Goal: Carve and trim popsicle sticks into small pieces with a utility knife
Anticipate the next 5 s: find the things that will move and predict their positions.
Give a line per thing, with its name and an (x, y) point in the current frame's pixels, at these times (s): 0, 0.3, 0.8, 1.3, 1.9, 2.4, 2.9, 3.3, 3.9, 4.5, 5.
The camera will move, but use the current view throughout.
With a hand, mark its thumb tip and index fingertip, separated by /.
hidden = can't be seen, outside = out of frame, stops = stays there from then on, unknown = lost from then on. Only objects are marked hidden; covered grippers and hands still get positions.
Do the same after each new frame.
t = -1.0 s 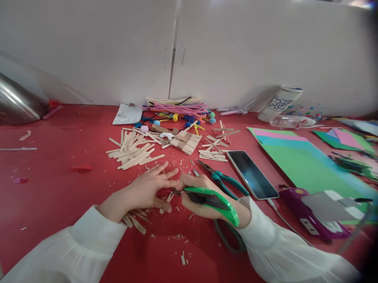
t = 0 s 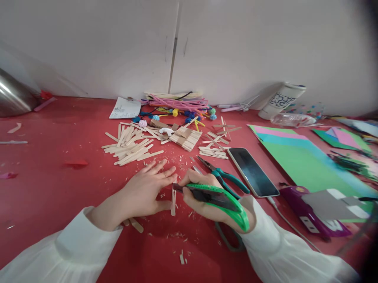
green utility knife: (214, 200) (218, 198) (215, 199) (210, 210) (212, 172) (217, 197) (214, 205) (212, 190) (223, 199) (219, 201) (216, 199)
left hand: (172, 205)/(179, 176) (181, 208)/(177, 175) (180, 204)/(173, 173) (178, 198)/(172, 173) (180, 204)/(172, 174) (180, 205)/(173, 172) (180, 204)/(174, 172) (178, 202)/(173, 172) (176, 206)/(178, 175) (165, 206)/(178, 184) (169, 208)/(181, 182)
right hand: (187, 190)/(184, 192) (189, 188)/(187, 191) (186, 187)/(185, 189) (184, 194)/(182, 196) (186, 177)/(189, 177) (188, 186)/(186, 189) (186, 189)/(182, 193) (187, 185)/(187, 190) (192, 191)/(187, 192) (189, 194)/(184, 195) (189, 193)/(186, 196)

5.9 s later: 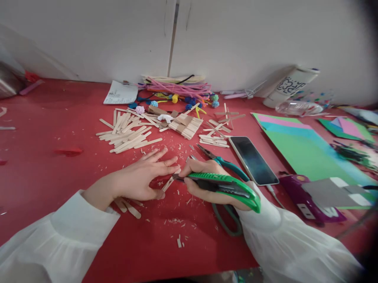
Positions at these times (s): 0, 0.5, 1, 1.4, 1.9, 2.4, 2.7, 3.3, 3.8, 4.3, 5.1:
green utility knife: (220, 186) (220, 190) (214, 205) (211, 184) (216, 175) (216, 195) (217, 198) (212, 199) (215, 182) (218, 193) (208, 211)
left hand: (159, 192)/(179, 170) (161, 193)/(179, 172) (160, 194)/(178, 171) (161, 193)/(175, 159) (163, 191)/(181, 159) (162, 193)/(180, 160) (163, 192)/(182, 166) (163, 193)/(178, 154) (163, 194)/(182, 164) stops
right hand: (188, 182)/(185, 181) (186, 184)/(181, 184) (185, 191)/(181, 193) (184, 179)/(184, 181) (185, 175)/(185, 175) (185, 187)/(182, 186) (187, 190)/(184, 190) (183, 190)/(181, 192) (185, 178)/(185, 180) (186, 182)/(184, 184) (181, 193)/(177, 195)

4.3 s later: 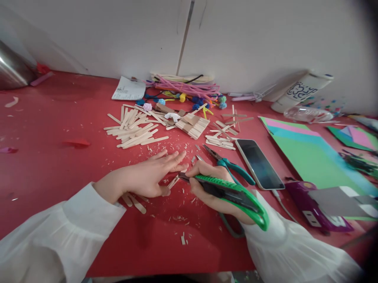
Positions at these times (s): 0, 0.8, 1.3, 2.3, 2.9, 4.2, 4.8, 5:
green utility knife: (226, 193) (215, 210) (222, 167) (224, 193) (228, 183) (218, 201) (222, 196) (221, 196)
left hand: (168, 190)/(187, 166) (169, 190)/(187, 165) (168, 189)/(186, 157) (169, 190)/(188, 156) (174, 196)/(186, 156) (178, 191)/(184, 148) stops
right hand: (193, 180)/(191, 182) (188, 191)/(184, 192) (192, 170)/(193, 170) (191, 180)/(190, 181) (197, 174)/(196, 177) (188, 183)/(186, 183) (191, 180)/(189, 181) (190, 180)/(187, 181)

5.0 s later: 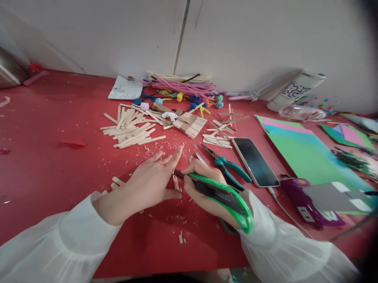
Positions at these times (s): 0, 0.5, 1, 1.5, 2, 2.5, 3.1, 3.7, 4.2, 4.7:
green utility knife: (217, 194) (211, 209) (219, 196) (215, 197) (211, 204) (213, 200) (207, 207) (230, 186) (229, 186) (232, 188)
short carved popsicle stick: (176, 182) (175, 181) (175, 181) (175, 182) (175, 181) (175, 181) (175, 180) (173, 175) (164, 173) (174, 180)
left hand: (176, 191)/(181, 149) (175, 189)/(178, 148) (177, 191)/(179, 149) (174, 189)/(179, 149) (175, 190)/(180, 148) (175, 189)/(180, 149) (176, 189)/(179, 149) (180, 185)/(179, 144) (166, 181)/(169, 159) (166, 183)/(180, 167)
right hand: (187, 178)/(184, 180) (185, 188)/(183, 186) (189, 178)/(187, 182) (186, 180)/(185, 181) (186, 184)/(183, 184) (184, 183)/(182, 181) (184, 187)/(180, 186) (195, 170)/(192, 171) (195, 172)/(194, 172) (194, 177)/(192, 178)

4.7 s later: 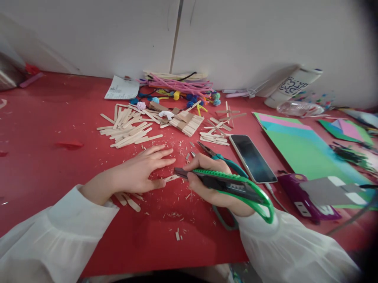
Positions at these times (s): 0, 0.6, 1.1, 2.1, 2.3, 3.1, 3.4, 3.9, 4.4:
green utility knife: (226, 185) (219, 193) (215, 196) (221, 193) (221, 193) (225, 191) (225, 194) (221, 207) (218, 161)
left hand: (163, 182)/(177, 165) (166, 178)/(180, 168) (163, 179)/(180, 169) (168, 179)/(167, 180) (168, 181)/(167, 180) (169, 178)/(166, 181) stops
right hand: (189, 175)/(187, 176) (187, 182)/(184, 181) (186, 186)/(182, 187) (188, 182)/(183, 181) (188, 183)/(182, 181) (190, 182)/(186, 182) (191, 184)/(186, 185) (191, 189)/(188, 196) (190, 167)/(191, 166)

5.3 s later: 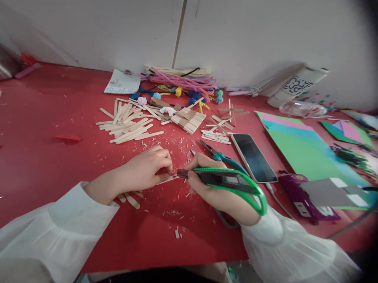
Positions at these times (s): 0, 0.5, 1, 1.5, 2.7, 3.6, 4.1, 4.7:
green utility knife: (224, 181) (220, 203) (223, 159) (223, 175) (225, 175) (226, 184) (222, 197) (226, 175)
short carved popsicle stick: (170, 179) (168, 180) (171, 179) (170, 180) (171, 168) (176, 179) stops
left hand: (170, 175)/(166, 178) (172, 176)/(168, 177) (169, 174)/(167, 177) (171, 175)/(167, 177) (164, 160)/(160, 164) (180, 187)/(172, 173) (177, 183)/(173, 174) (179, 188)/(172, 174)
right hand: (191, 173)/(189, 176) (189, 184)/(188, 184) (192, 165)/(193, 163) (189, 174)/(189, 175) (191, 173)/(190, 175) (191, 174)/(191, 176) (188, 182)/(186, 182) (193, 171)/(193, 175)

